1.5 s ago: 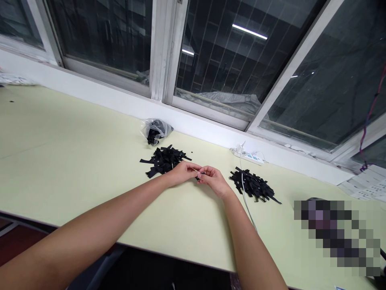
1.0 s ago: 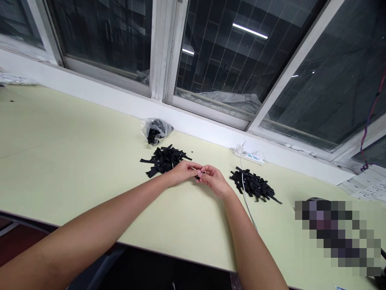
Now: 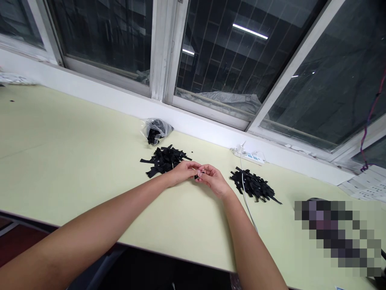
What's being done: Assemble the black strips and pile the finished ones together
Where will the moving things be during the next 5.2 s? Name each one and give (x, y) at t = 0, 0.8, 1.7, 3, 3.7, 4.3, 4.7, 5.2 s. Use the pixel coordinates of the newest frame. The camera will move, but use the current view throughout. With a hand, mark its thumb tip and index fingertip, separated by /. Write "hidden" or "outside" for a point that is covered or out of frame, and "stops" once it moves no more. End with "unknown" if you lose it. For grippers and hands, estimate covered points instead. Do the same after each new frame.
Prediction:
black fabric strip: (197, 176) (196, 173) (197, 174) (200, 170) (202, 172) (203, 172) (206, 170) (208, 166)
left hand: (202, 173)/(204, 169) (201, 169)/(203, 174) (198, 172)/(201, 178) (196, 166)/(198, 167) (193, 167)/(198, 165) (193, 169)/(198, 171) (193, 172)/(198, 176) (197, 167)/(201, 167)
right hand: (199, 174)/(201, 171) (199, 168)/(201, 168) (196, 169)/(198, 171) (205, 169)/(205, 169) (204, 169)/(206, 169) (204, 172)/(206, 171) (204, 171)/(207, 170) (208, 166)/(210, 167)

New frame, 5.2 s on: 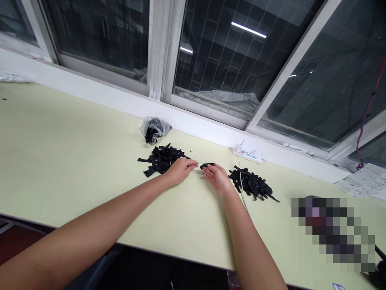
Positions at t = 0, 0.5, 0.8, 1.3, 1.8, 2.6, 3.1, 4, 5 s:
black fabric strip: (206, 165) (205, 166) (205, 166) (205, 166) (204, 166) (204, 165) (201, 166) (199, 166) (198, 165)
right hand: (207, 165)/(209, 166) (205, 165)/(207, 166) (204, 165)/(206, 167) (204, 166)/(206, 167) (204, 166)/(206, 167) (202, 167)/(201, 166) stops

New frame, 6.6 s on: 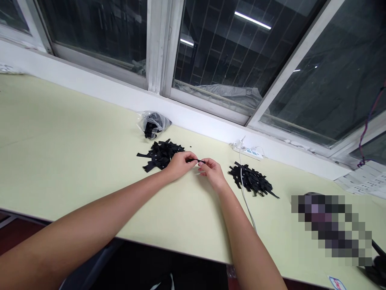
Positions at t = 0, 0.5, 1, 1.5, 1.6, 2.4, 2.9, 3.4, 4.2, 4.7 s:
right hand: (199, 163)/(200, 163) (198, 164)/(199, 164) (204, 169)/(200, 168) (205, 169)/(205, 172) (205, 169)/(205, 171) (213, 159)/(216, 157) (201, 162)/(206, 158) (200, 162)/(204, 160) (198, 165)/(202, 163) (204, 162)/(203, 161)

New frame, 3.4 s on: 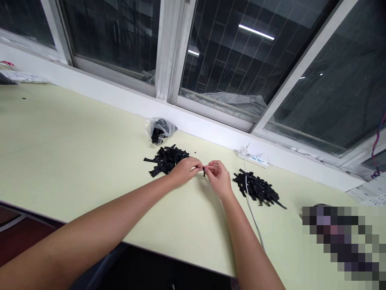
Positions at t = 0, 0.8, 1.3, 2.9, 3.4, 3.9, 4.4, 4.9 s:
left hand: (199, 169)/(202, 171) (202, 172)/(201, 173) (203, 169)/(203, 167) (204, 175)/(205, 176) (205, 178)/(206, 179) (200, 170)/(203, 171) (185, 166)/(188, 164) (194, 161)/(194, 165)
right hand: (205, 168)/(209, 166) (203, 171)/(208, 169) (209, 168)/(208, 167) (226, 282)/(225, 280) unknown

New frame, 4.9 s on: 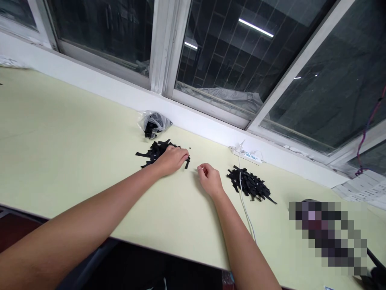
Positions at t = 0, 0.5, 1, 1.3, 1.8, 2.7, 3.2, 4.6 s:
black fabric strip: (188, 162) (192, 168) (195, 167) (194, 167) (194, 166) (197, 176) (195, 178) (200, 166)
left hand: (188, 156)/(188, 160) (196, 168)/(195, 171) (195, 163)/(198, 156) (198, 169)/(201, 171) (198, 162)/(199, 166) (196, 174)/(196, 174) (197, 176)/(193, 175) (198, 163)/(195, 160)
right hand: (199, 167)/(198, 170) (197, 166)/(193, 169) (199, 166)/(202, 168) (196, 168)/(198, 169) (197, 167)/(199, 168) (196, 172)/(197, 173) (194, 174)/(196, 175) (203, 165)/(203, 168)

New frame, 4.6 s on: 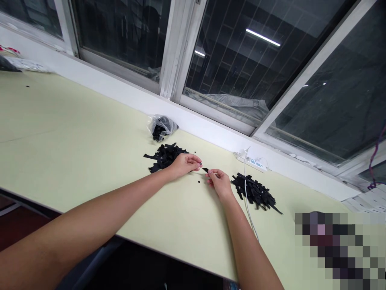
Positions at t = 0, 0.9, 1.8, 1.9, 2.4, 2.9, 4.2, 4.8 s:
black fabric strip: (206, 170) (205, 171) (205, 169) (205, 171) (209, 171) (211, 175) hidden (206, 181)
white cable: (248, 209) (248, 209) (248, 209) (248, 209) (248, 209) (248, 209) (246, 205) (243, 202)
left hand: (204, 167)/(201, 164) (204, 165)/(203, 164) (203, 169)/(202, 170) (204, 172)/(203, 173) (202, 170)/(202, 171) (202, 171)/(202, 171) (202, 172)/(202, 172) (202, 180)/(206, 180)
right hand: (208, 170)/(208, 172) (207, 170)/(208, 173) (207, 169)/(205, 172) (208, 168)/(205, 171) (207, 171)/(209, 171) (211, 174)/(214, 172) (244, 175)/(244, 171) (207, 179)/(209, 180)

